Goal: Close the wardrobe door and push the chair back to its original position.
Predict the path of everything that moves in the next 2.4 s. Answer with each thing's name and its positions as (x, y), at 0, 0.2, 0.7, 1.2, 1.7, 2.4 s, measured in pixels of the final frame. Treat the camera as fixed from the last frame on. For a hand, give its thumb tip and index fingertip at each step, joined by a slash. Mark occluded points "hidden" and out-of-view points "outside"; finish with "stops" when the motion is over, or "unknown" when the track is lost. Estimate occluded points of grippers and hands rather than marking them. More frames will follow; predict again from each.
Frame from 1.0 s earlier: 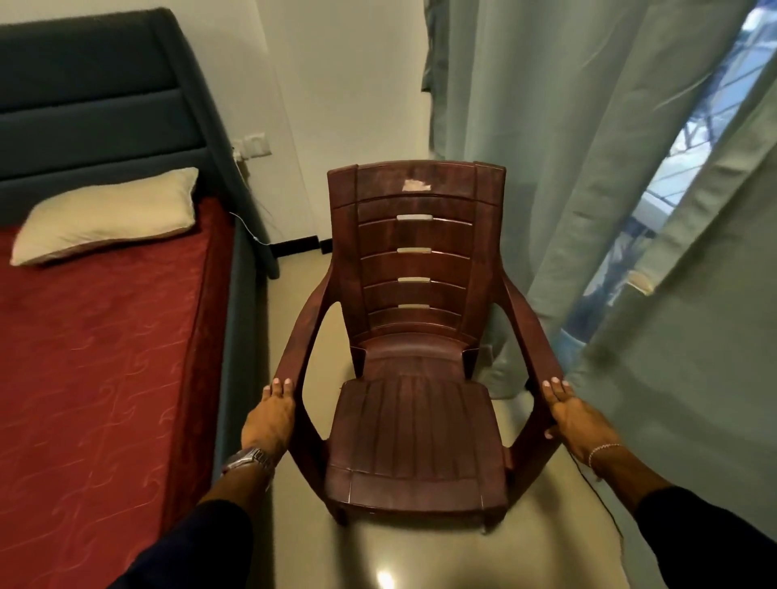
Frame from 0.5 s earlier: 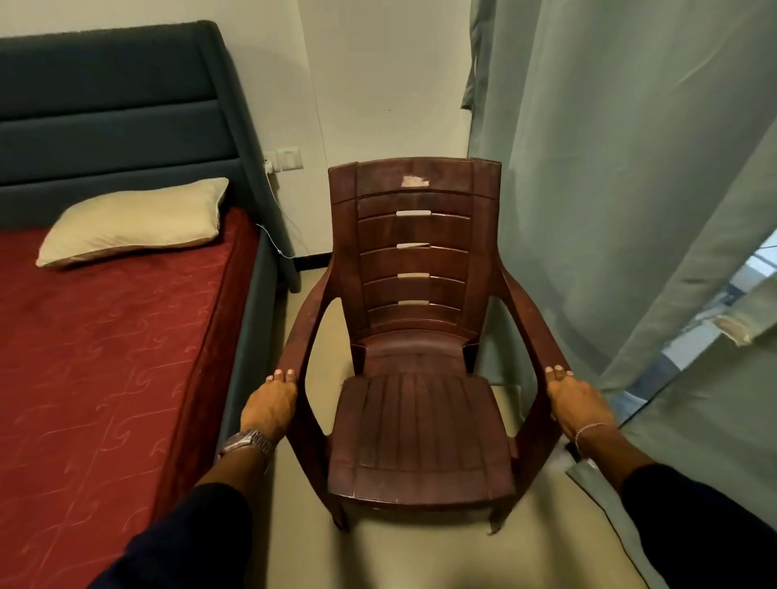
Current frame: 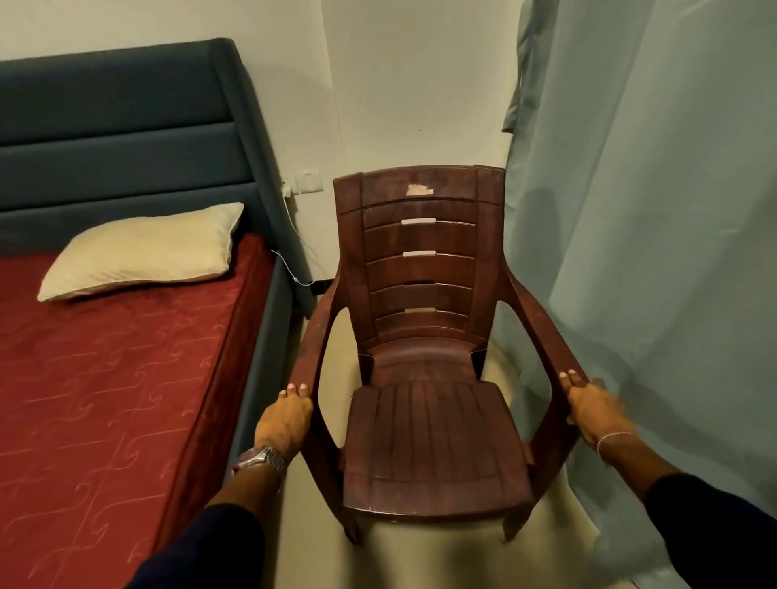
brown plastic armchair: (422, 352) (416, 328) (404, 276) (393, 239) (381, 222) (378, 221)
left hand: (295, 402)/(300, 376) (291, 385)/(298, 356) (297, 332)/(303, 312) (308, 288)/(306, 269) (298, 263)/(299, 247) (297, 257)/(297, 243)
right hand: (579, 406)/(567, 366) (560, 376)/(548, 342) (514, 320)/(517, 287) (491, 270)/(493, 243) (473, 251)/(477, 228) (469, 250)/(474, 227)

